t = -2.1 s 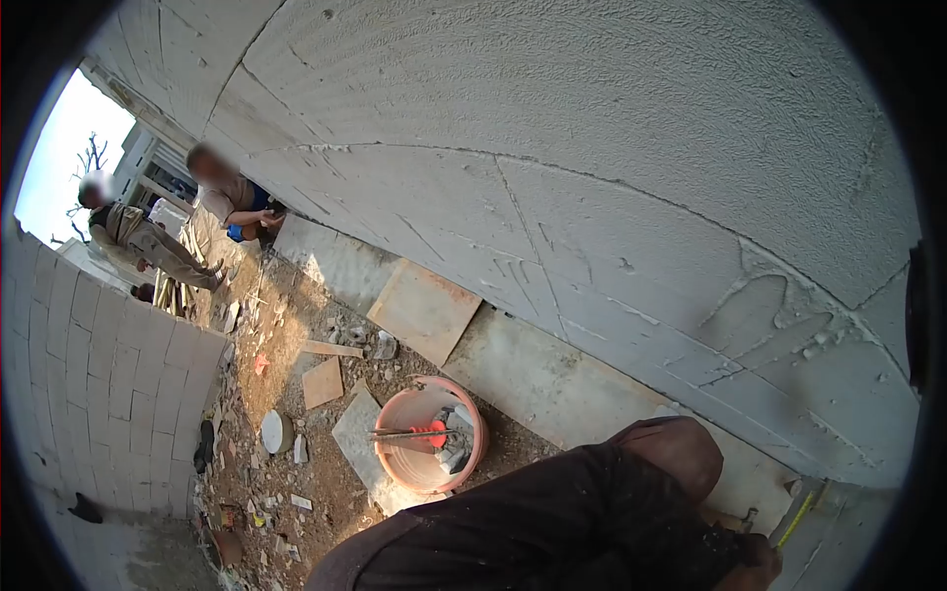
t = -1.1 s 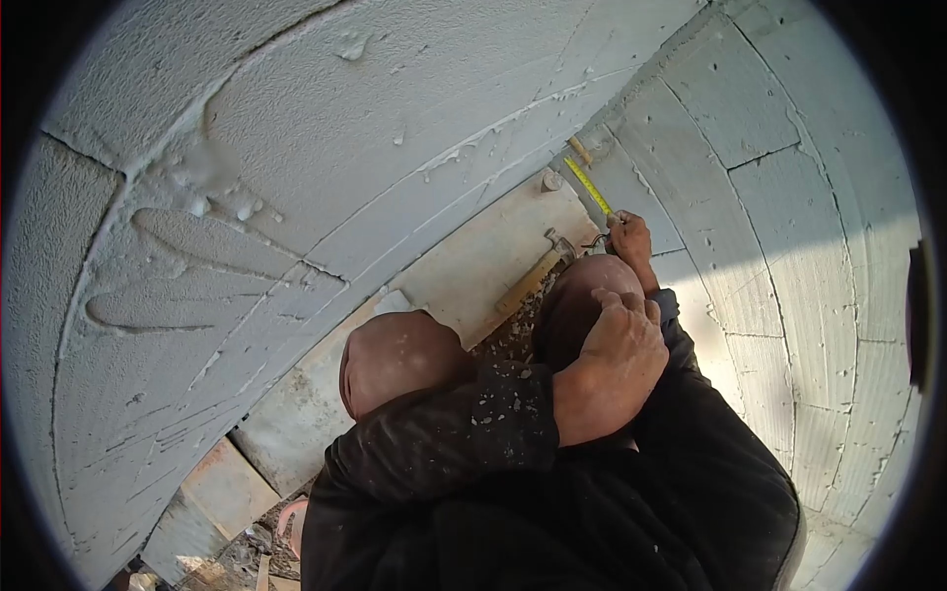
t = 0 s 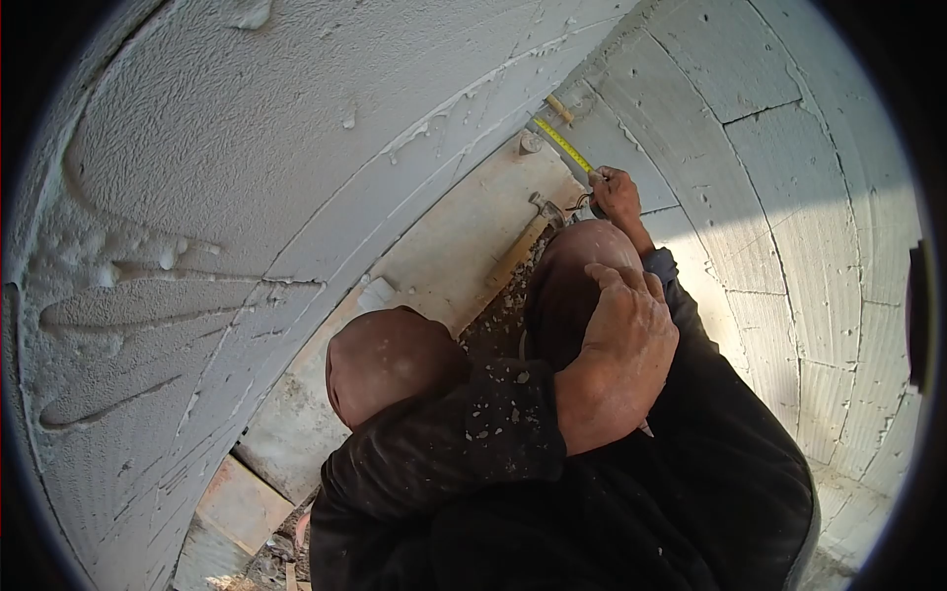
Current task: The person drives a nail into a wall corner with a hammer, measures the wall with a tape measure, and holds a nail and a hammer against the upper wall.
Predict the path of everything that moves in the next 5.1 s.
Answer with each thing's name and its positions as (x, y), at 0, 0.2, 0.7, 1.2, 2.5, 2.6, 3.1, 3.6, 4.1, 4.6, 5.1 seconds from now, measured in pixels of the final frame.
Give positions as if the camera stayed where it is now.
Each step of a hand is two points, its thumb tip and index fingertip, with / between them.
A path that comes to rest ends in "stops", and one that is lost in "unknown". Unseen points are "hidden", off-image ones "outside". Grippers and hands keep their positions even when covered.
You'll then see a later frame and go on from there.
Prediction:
tape measure with yellow blade: (596, 179) (596, 179) (595, 180) (595, 180) (606, 193) (609, 214) (790, 308) hidden hidden hidden hidden
left hand: (627, 336)/(629, 296) (625, 340)/(630, 297) (631, 332)/(632, 296) (636, 337)/(627, 297) (634, 341)/(633, 304) (655, 347)/(656, 320) unknown
right hand: (594, 173)/(595, 182) (593, 174)/(594, 182) (590, 175)/(591, 183) (590, 177)/(591, 185) (601, 187)/(602, 198) (605, 211)/(607, 215) (791, 307)/(781, 315) unknown

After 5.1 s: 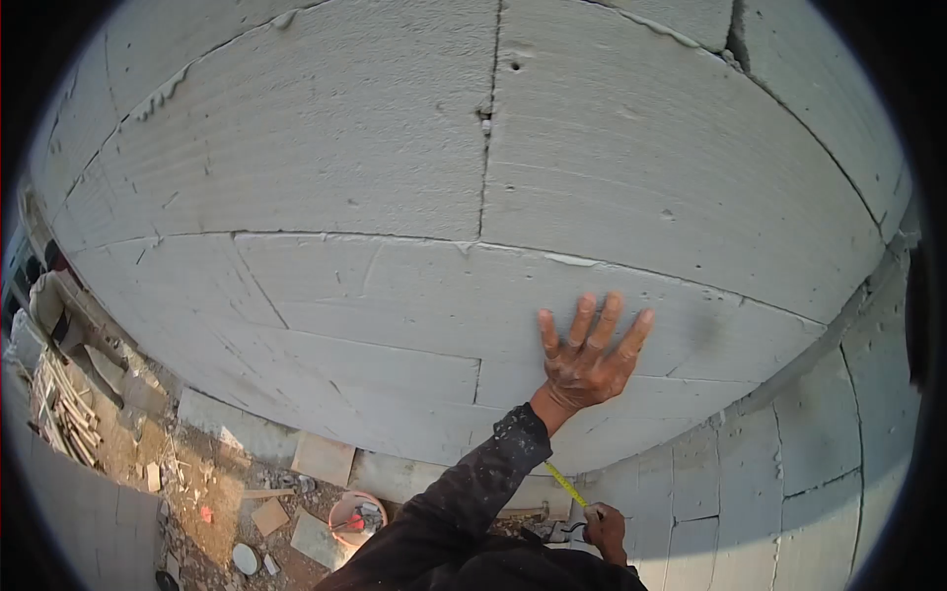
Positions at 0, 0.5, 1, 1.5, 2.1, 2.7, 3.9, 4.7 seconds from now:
tape measure with yellow blade: (589, 510) (849, 505) hidden hidden hidden hidden hidden hidden
left hand: (630, 344)/(647, 317) (624, 346)/(645, 338) (623, 349)/(639, 347) (619, 350)/(632, 350) stops
right hand: (588, 512)/(588, 514) (850, 501)/(849, 503) unknown

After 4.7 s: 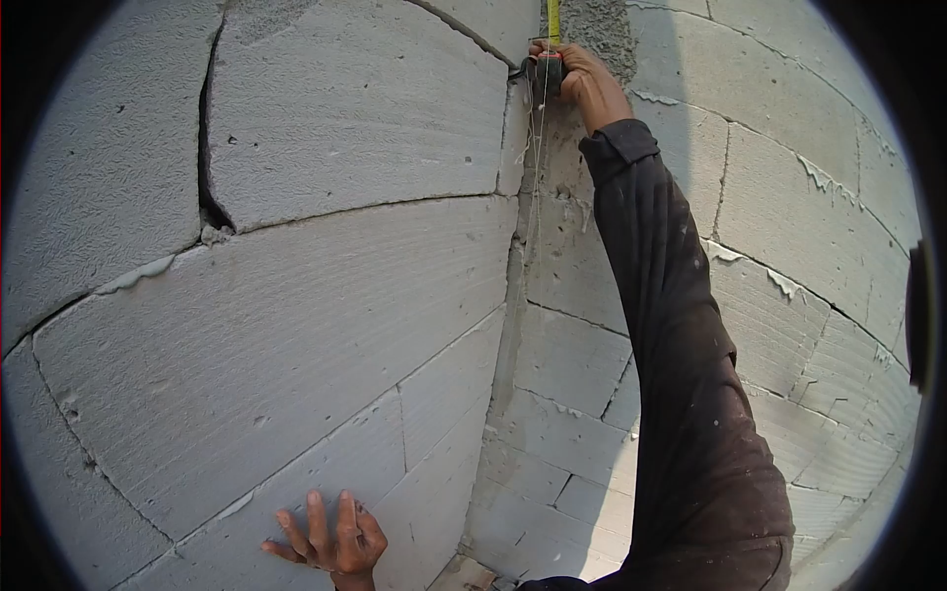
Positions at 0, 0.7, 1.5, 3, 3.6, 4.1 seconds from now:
tape measure with yellow blade: (549, 68) (544, 67) (560, 69) (695, 60) (682, 57) (677, 58)
right hand: (544, 39)/(536, 41) (546, 49)/(537, 50) (554, 36)/(547, 37) (676, 45)/(668, 42) (648, 30)/(640, 22) (638, 33)/(635, 27)

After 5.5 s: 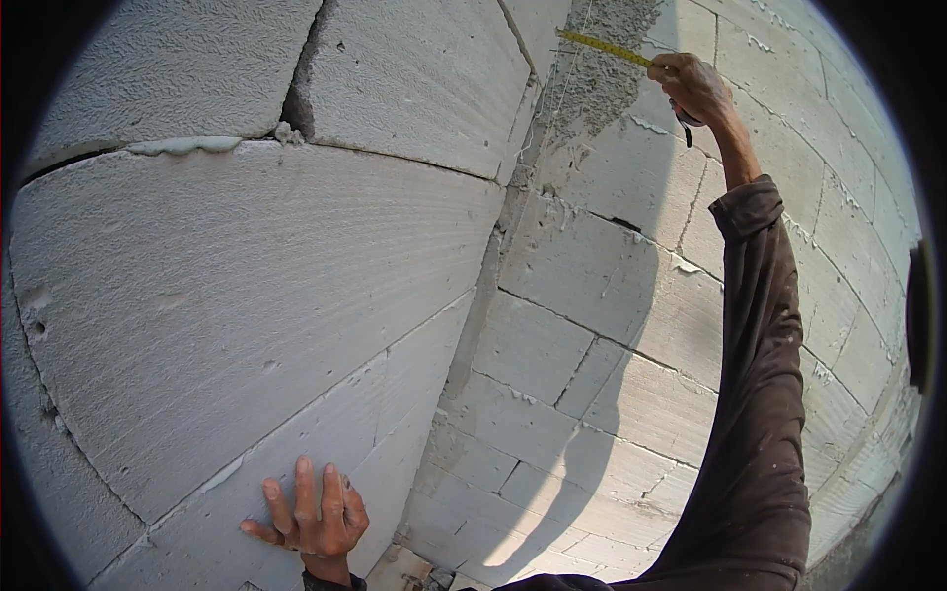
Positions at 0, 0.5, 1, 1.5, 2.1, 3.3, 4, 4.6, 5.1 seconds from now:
tape measure with yellow blade: (681, 100) (680, 101) (680, 104) (698, 149) outside outside outside outside hidden
claw hammer with wooden handle: hidden hidden hidden (405, 590) (405, 590) (405, 590) (403, 586) outside outside
right hand: (656, 70)/(650, 68) (655, 72)/(648, 69) (654, 71)/(648, 68) (677, 98)/(676, 89) (488, 581)/outside outside outside outside (614, 374)/(615, 360)

